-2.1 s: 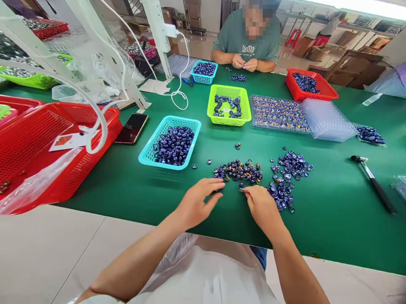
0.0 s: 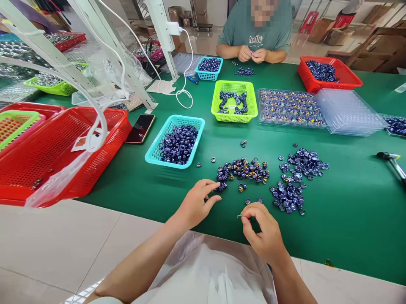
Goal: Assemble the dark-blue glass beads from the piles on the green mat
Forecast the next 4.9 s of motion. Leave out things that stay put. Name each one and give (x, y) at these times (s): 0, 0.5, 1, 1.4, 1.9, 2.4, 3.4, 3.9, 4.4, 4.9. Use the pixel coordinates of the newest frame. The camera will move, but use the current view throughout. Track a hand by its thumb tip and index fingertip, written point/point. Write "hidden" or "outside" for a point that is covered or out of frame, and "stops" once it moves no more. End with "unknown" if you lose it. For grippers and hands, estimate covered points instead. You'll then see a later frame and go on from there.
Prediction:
dark-blue glass bead: (213, 189) (210, 190) (230, 205) (229, 206) (233, 212) (232, 214) (231, 209) (231, 210) (236, 208) (238, 208)
left hand: (220, 197)/(224, 186) (216, 192)/(218, 188) (232, 209)/(231, 195) (232, 211)/(237, 202) (234, 216)/(240, 208) (233, 218)/(242, 210) (234, 208)/(234, 203) (232, 210)/(233, 207) (238, 208)/(240, 204) (239, 211)/(240, 207)
right hand: (246, 218)/(244, 222) (243, 215)/(241, 220) (238, 222)/(235, 223) (240, 221)/(237, 223) (239, 212)/(240, 220) (238, 214)/(240, 221) (238, 208)/(237, 212) (237, 219)/(234, 214) (242, 211)/(240, 213) (240, 208)/(242, 213)

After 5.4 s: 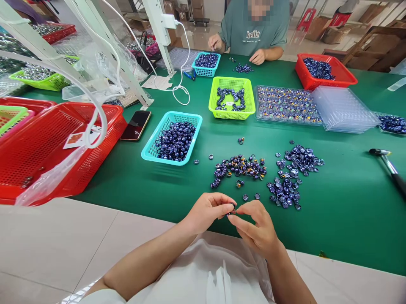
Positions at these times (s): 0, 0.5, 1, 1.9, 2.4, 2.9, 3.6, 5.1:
dark-blue glass bead: (233, 211) (235, 212) (233, 210) (234, 212) (236, 213) (234, 203) (236, 204) (237, 209)
dark-blue bead cap: (257, 197) (257, 197) (257, 197) (257, 197) (257, 197) (257, 195) (238, 199) (237, 203)
left hand: (234, 207)/(235, 206) (234, 208)/(239, 204) (233, 207)/(240, 202) (232, 209)/(239, 203) (236, 211)/(242, 208) (236, 200)/(238, 196) (236, 201)/(237, 197) (233, 209)/(241, 200)
right hand: (241, 220)/(229, 219) (243, 214)/(237, 207) (242, 212)/(236, 205) (239, 210)/(235, 209) (240, 209)/(237, 212) (259, 199)/(254, 195) (241, 204)/(238, 202) (238, 207)/(237, 198)

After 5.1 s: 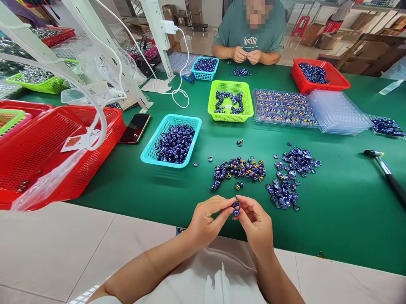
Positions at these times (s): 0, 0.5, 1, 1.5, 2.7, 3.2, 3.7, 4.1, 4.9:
dark-blue glass bead: (236, 211) (234, 217) (232, 213) (239, 209) (225, 210) hidden hidden hidden hidden
small gold-and-blue bead fitting: (239, 186) (239, 186) (239, 186) (239, 186) (239, 186) (239, 186) (237, 187) (235, 201) (232, 209)
left hand: (232, 210)/(241, 202) (231, 213)/(240, 209) (235, 206)/(231, 202) (237, 213)/(236, 194) (224, 208)/(220, 211) (174, 147)/(173, 139) (225, 191)/(232, 184) (233, 203)/(238, 197) (237, 210)/(237, 207)
right hand: (237, 209)/(237, 200) (236, 211)/(233, 208) (238, 211)/(234, 200) (240, 214)/(233, 204) (231, 218)/(226, 199) (253, 202)/(246, 195) (243, 187)/(237, 186) (241, 203)/(235, 202) (238, 212)/(235, 205)

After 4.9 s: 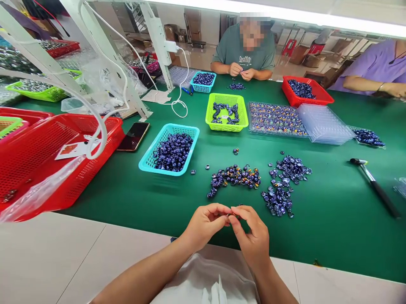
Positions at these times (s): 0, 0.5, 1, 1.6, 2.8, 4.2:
dark-blue glass bead: (210, 195) (210, 195) (210, 194) (216, 204) (227, 217) (222, 213)
left hand: (233, 217)/(233, 214) (230, 219)/(225, 214) (208, 198)/(212, 192) (216, 206)/(218, 204) (229, 224)/(230, 214) (227, 213)/(226, 209)
right hand: (234, 219)/(232, 212) (234, 222)/(229, 218) (235, 222)/(231, 221) (240, 218)/(236, 218) (234, 220)/(233, 224) (235, 219)/(232, 217)

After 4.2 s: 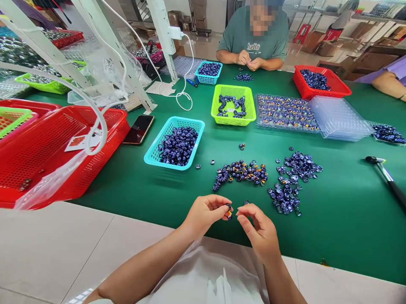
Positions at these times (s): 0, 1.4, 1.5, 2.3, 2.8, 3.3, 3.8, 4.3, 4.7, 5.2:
dark-blue glass bead: (228, 210) (237, 210) (235, 214) (236, 217) (235, 219) (242, 213) (243, 218) (232, 218) (236, 217) (239, 219)
left hand: (233, 209)/(232, 206) (239, 213)/(239, 208) (238, 211)/(238, 210) (239, 213)/(236, 212) (239, 213)/(236, 211) (239, 204)/(238, 201) (241, 212)/(239, 210) (239, 209)/(238, 208) (239, 210)/(239, 207) (241, 215)/(240, 210)
right hand: (241, 216)/(238, 213) (240, 210)/(240, 214) (242, 212)/(239, 214) (238, 226)/(230, 225) (239, 231)/(228, 227) (242, 223)/(239, 212) (248, 224)/(245, 218) (247, 226)/(236, 221) (245, 222)/(238, 217) (246, 221)/(241, 216)

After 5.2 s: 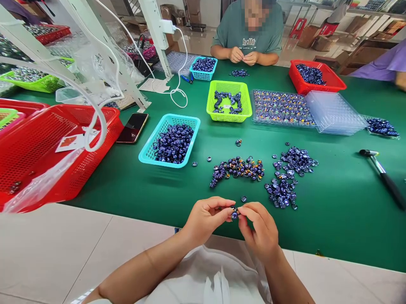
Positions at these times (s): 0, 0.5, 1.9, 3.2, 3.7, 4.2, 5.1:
dark-blue glass bead: (235, 214) (233, 213) (233, 213) (231, 203) (230, 205) (231, 208) (233, 216)
dark-blue bead cap: (244, 198) (244, 198) (244, 198) (237, 200) (235, 204) (235, 203) (235, 210)
left hand: (237, 210)/(236, 205) (232, 212)/(237, 206) (231, 211)/(237, 210) (234, 201)/(234, 197) (233, 202)/(233, 198) (231, 205)/(234, 200) (229, 213)/(236, 210)
right hand: (243, 215)/(237, 211) (241, 215)/(235, 212) (237, 211)/(236, 213) (240, 203)/(238, 199) (239, 209)/(237, 207) (238, 207)/(235, 204) (234, 211)/(231, 205)

